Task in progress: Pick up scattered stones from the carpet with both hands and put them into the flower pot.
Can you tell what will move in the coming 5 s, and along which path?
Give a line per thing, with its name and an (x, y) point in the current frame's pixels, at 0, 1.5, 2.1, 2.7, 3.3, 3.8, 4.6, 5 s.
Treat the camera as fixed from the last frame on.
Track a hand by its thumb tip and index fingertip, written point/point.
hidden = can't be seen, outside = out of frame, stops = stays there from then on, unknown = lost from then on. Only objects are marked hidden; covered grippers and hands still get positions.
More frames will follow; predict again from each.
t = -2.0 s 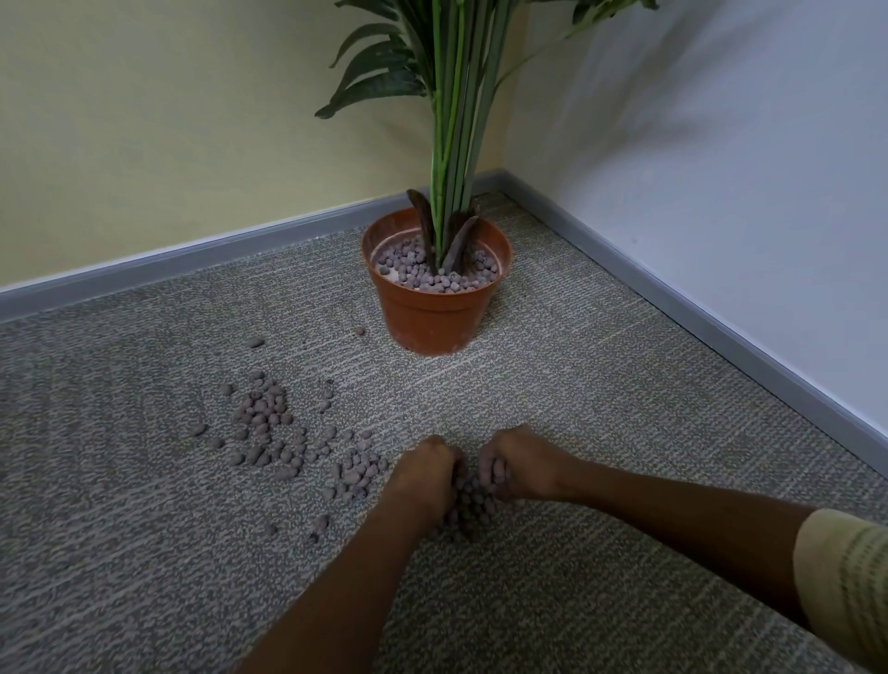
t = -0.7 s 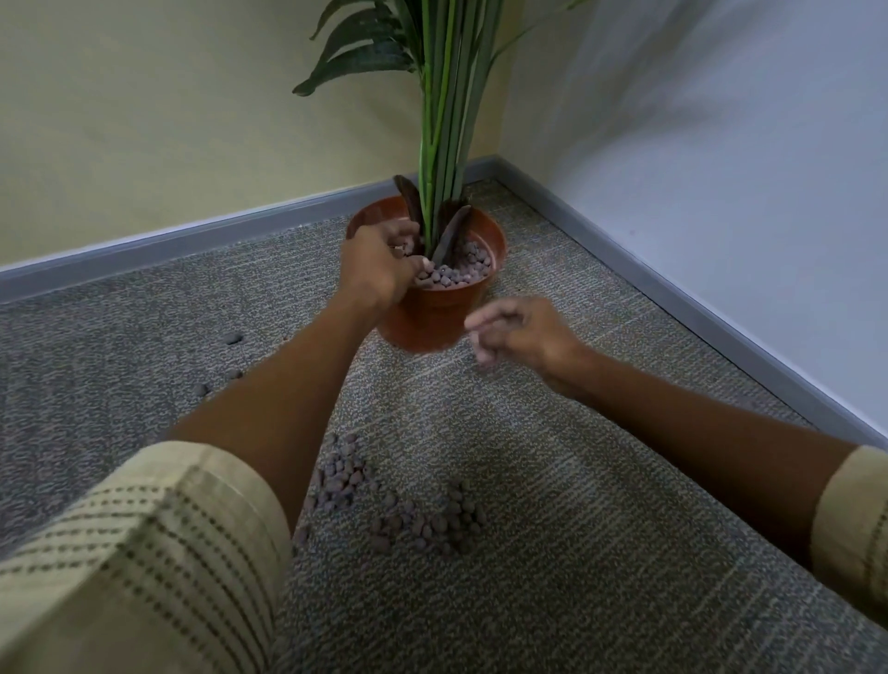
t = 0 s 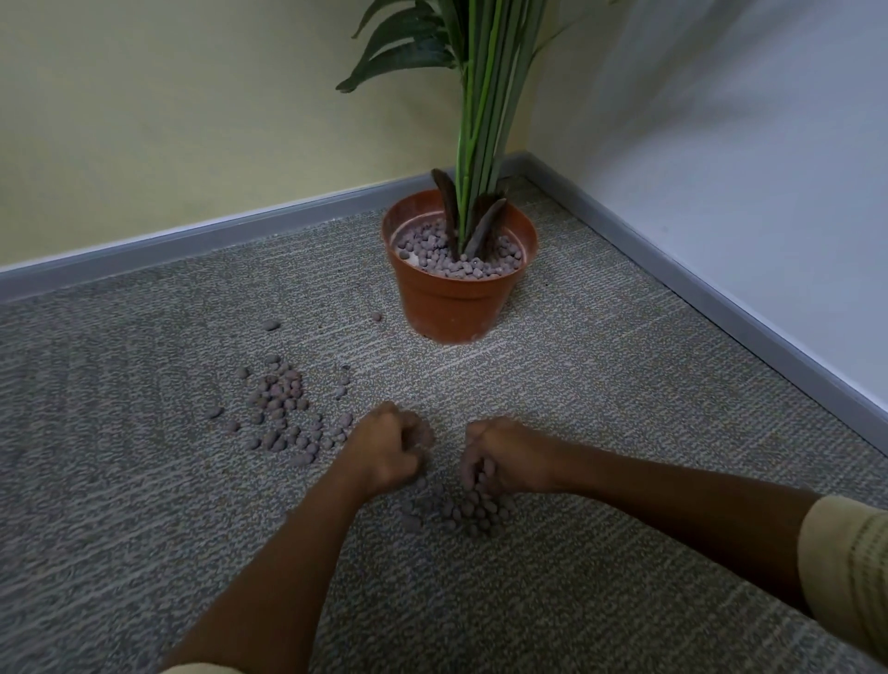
handful of stones: (484, 474) (486, 255) hidden hidden hidden hidden hidden hidden
handful of stones: hidden hidden (481, 481) (477, 466) (485, 281) hidden hidden hidden
handful of stones: (415, 445) (411, 460) (419, 472) (404, 464) (403, 466) (399, 420) (418, 262) hidden
handful of stones: hidden hidden hidden hidden (460, 510) (460, 510) (467, 499) (478, 445)
left hand: (409, 450)/(420, 442) (426, 464)/(424, 445) (422, 474)/(432, 464) (411, 458)/(409, 447) (399, 458)/(400, 454) (416, 395)/(412, 396) (423, 270)/(423, 252) (429, 456)/(444, 441)
right hand: (486, 485)/(466, 485) (480, 255)/(471, 245) (484, 515)/(465, 486) (468, 488)/(464, 478) (470, 298)/(464, 286) (493, 300)/(483, 288) (467, 533)/(458, 505) (461, 455)/(461, 446)

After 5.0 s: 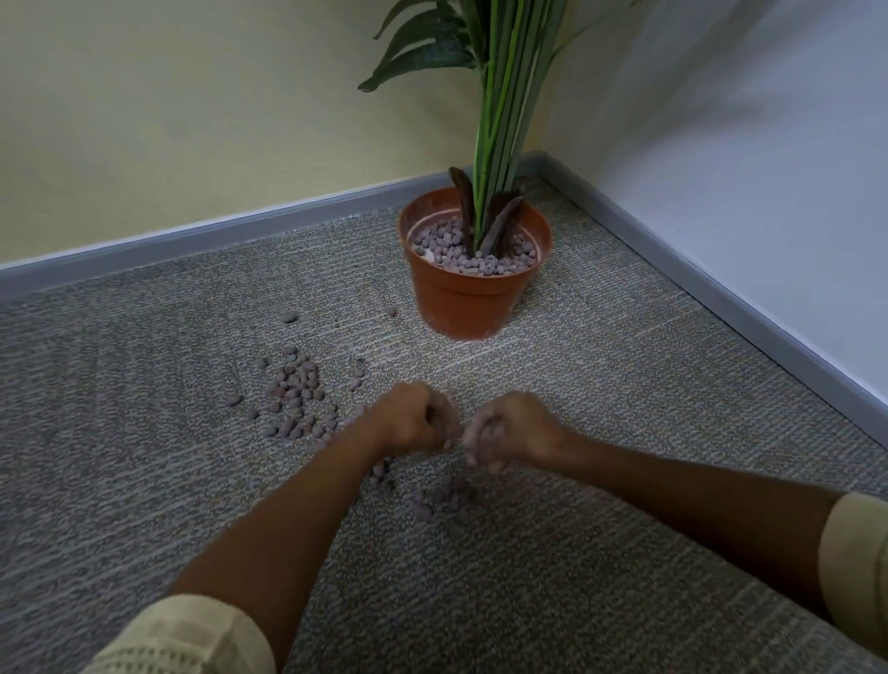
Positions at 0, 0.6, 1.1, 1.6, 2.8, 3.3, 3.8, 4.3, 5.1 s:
handful of stones: (488, 438) (498, 245) hidden hidden hidden hidden hidden hidden hidden
handful of stones: hidden hidden (477, 469) (461, 499) (479, 231) hidden hidden hidden hidden
handful of stones: hidden hidden hidden hidden hidden (440, 492) (412, 465) (418, 442) (445, 228)
left hand: (440, 448)/(455, 434) (456, 494)/(468, 484) (427, 477)/(440, 467) (429, 443)/(434, 441) (404, 417)/(415, 413) (372, 508)/(347, 448) (349, 486)/(360, 452) (344, 482)/(366, 459) (329, 478)/(341, 474)
right hand: (472, 448)/(472, 439) (487, 244)/(488, 232) (473, 516)/(460, 478) (456, 531)/(438, 509) (466, 249)/(458, 233) (435, 539)/(432, 478) (412, 488)/(405, 473) (419, 462)/(402, 455) (432, 238)/(429, 224)

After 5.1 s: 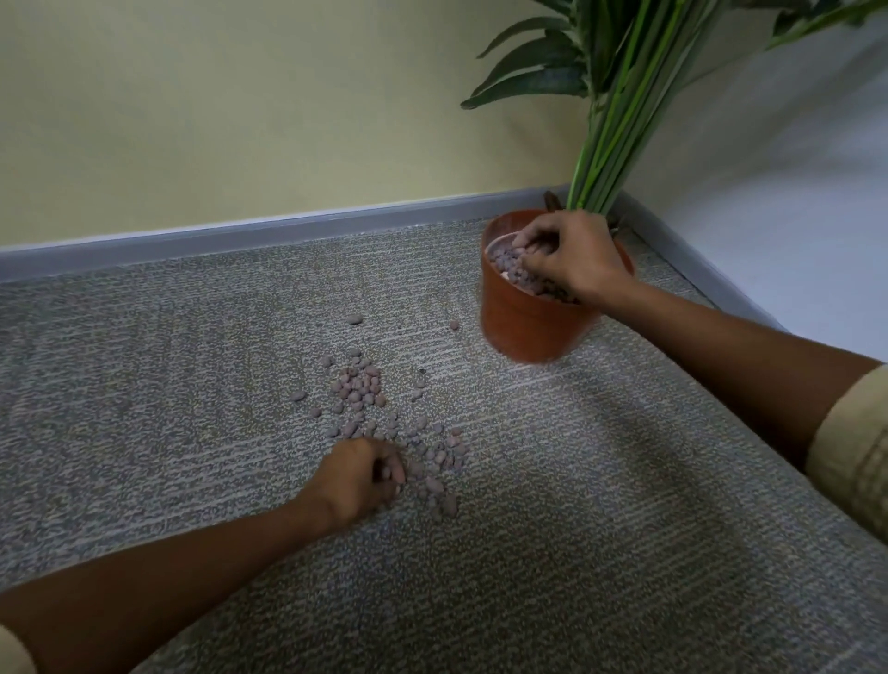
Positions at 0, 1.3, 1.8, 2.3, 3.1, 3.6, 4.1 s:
handful of stones: (388, 471) (490, 278) hidden hidden hidden hidden hidden
handful of stones: (444, 453) (439, 452) (460, 458) (556, 253) hidden hidden hidden
handful of stones: hidden hidden hidden (436, 490) (438, 483) (434, 468) (519, 293)
handful of stones: hidden hidden hidden hidden (383, 459) (391, 462) (399, 470)
left hand: (388, 489)/(402, 487) (507, 276)/(521, 278) (492, 262)/(514, 259) (365, 479)/(362, 440) (382, 512)/(403, 431) (393, 480)/(400, 451) (414, 505)/(419, 460)
right hand: (522, 262)/(519, 247) (455, 473)/(440, 454) (475, 469)/(455, 469) (548, 269)/(539, 255) (428, 525)/(423, 471) (426, 503)/(421, 484) (507, 304)/(505, 286)

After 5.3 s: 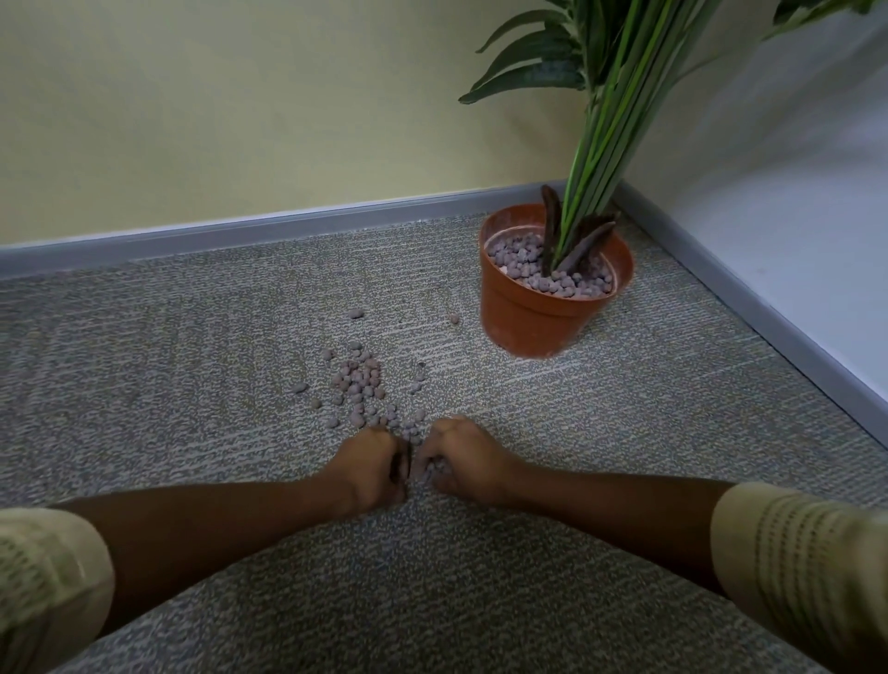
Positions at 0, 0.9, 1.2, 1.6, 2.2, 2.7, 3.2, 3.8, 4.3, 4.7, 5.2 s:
handful of stones: (401, 464) (528, 248) (535, 250) hidden hidden hidden hidden hidden hidden hidden hidden
handful of stones: (431, 467) (509, 440) (534, 339) (570, 264) hidden hidden hidden hidden hidden hidden hidden
handful of stones: hidden hidden hidden (407, 432) (407, 432) (415, 414) (413, 416) (450, 389) (537, 242) hidden hidden
handful of stones: hidden hidden hidden hidden (383, 416) (390, 417) (397, 411) (387, 421) (374, 464) (356, 422) (357, 414)
handful of stones: hidden hidden hidden hidden hidden hidden hidden hidden (439, 448) (443, 451) (422, 504)
left hand: (398, 487)/(406, 473) (532, 258)/(532, 246) (531, 253)/(539, 237) (417, 349)/(420, 336) (380, 442)/(385, 406) (390, 424)/(400, 413) (393, 426)/(399, 418) (389, 427)/(395, 426) (377, 487)/(381, 473) (359, 437)/(361, 424) (356, 426)/(365, 419)
right hand: (435, 473)/(420, 469) (511, 462)/(496, 455) (521, 344)/(514, 335) (556, 268)/(552, 262) (465, 457)/(460, 419) (417, 435)/(406, 412) (413, 426)/(411, 418) (447, 400)/(440, 385) (520, 251)/(519, 231) (441, 474)/(435, 450) (422, 521)/(410, 504)

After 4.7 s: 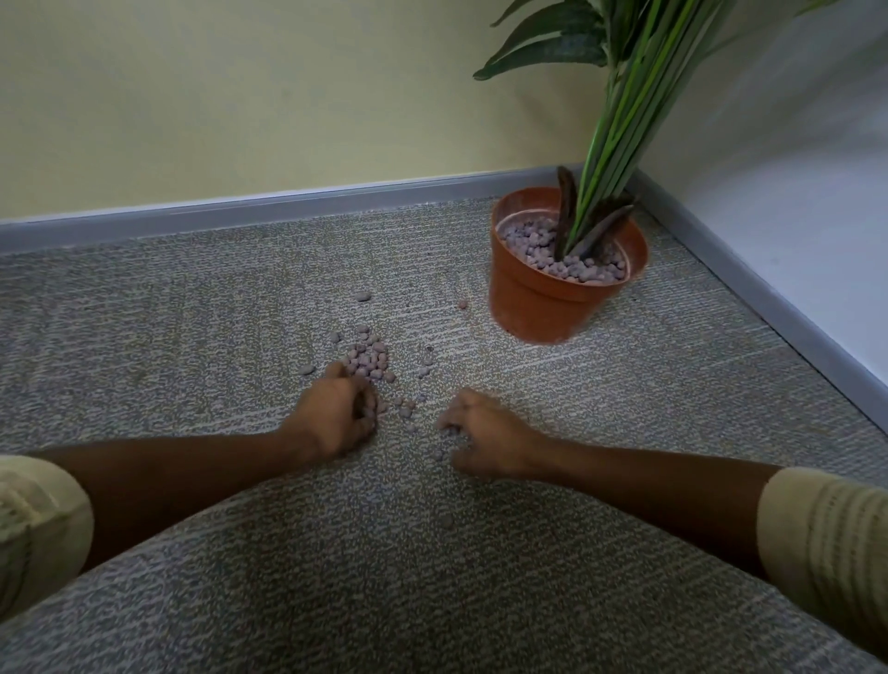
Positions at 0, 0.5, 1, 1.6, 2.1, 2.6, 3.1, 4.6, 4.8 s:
handful of stones: (365, 404) (366, 397) (409, 399) (405, 394) (380, 377) (539, 225) hidden hidden hidden
handful of stones: (452, 435) (431, 487) (470, 346) hidden hidden hidden hidden hidden hidden
handful of stones: hidden hidden hidden hidden (417, 412) (487, 399) (559, 245) hidden hidden
handful of stones: hidden hidden hidden hidden hidden hidden (376, 358) (428, 340) (497, 246)
left hand: (368, 420)/(370, 407) (365, 409)/(374, 402) (406, 413)/(425, 393) (403, 413)/(412, 406) (388, 393)/(399, 384) (547, 245)/(547, 233) (472, 246)/(480, 246) (372, 372)/(381, 371) (370, 366)/(380, 365)
right hand: (450, 458)/(445, 434) (431, 504)/(419, 487) (457, 359)/(455, 348) (498, 286)/(494, 281) (410, 430)/(408, 422) (463, 423)/(466, 416) (543, 252)/(545, 244) (416, 342)/(415, 332) (480, 248)/(481, 234)

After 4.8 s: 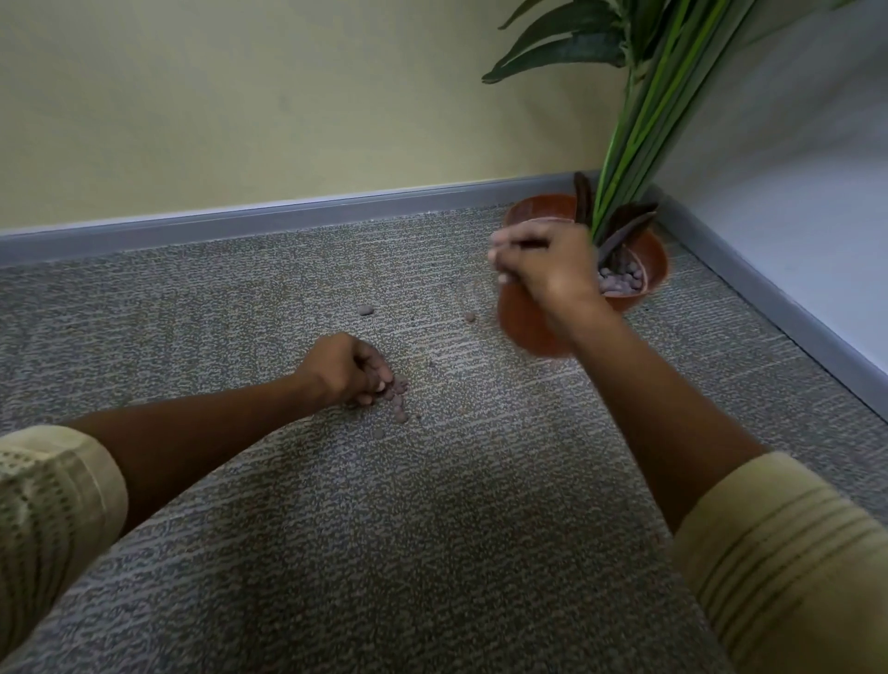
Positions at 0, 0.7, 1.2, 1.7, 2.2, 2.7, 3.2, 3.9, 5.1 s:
handful of stones: (375, 375) (535, 247) hidden hidden hidden hidden hidden hidden hidden
handful of stones: hidden (389, 392) (389, 392) (389, 392) (389, 392) (385, 367) (395, 385) (510, 259) hidden
handful of stones: hidden hidden hidden (360, 331) (363, 333) (361, 360) (364, 382) (372, 459) (345, 384)
left hand: (374, 385)/(384, 384) (538, 255)/(539, 249) (451, 243)/(494, 250) (349, 332)/(374, 301) (359, 323)/(371, 320) (367, 374)/(370, 358) (361, 393)/(368, 390) (371, 491)/(381, 485) (357, 384)/(362, 386)
right hand: (493, 259)/(493, 244) (571, 283)/(553, 271) (541, 283)/(521, 274) (479, 336)/(469, 327) (465, 329)/(450, 311) (375, 383)/(381, 374) (399, 397)/(394, 391) (493, 272)/(491, 260) (400, 429)/(384, 411)

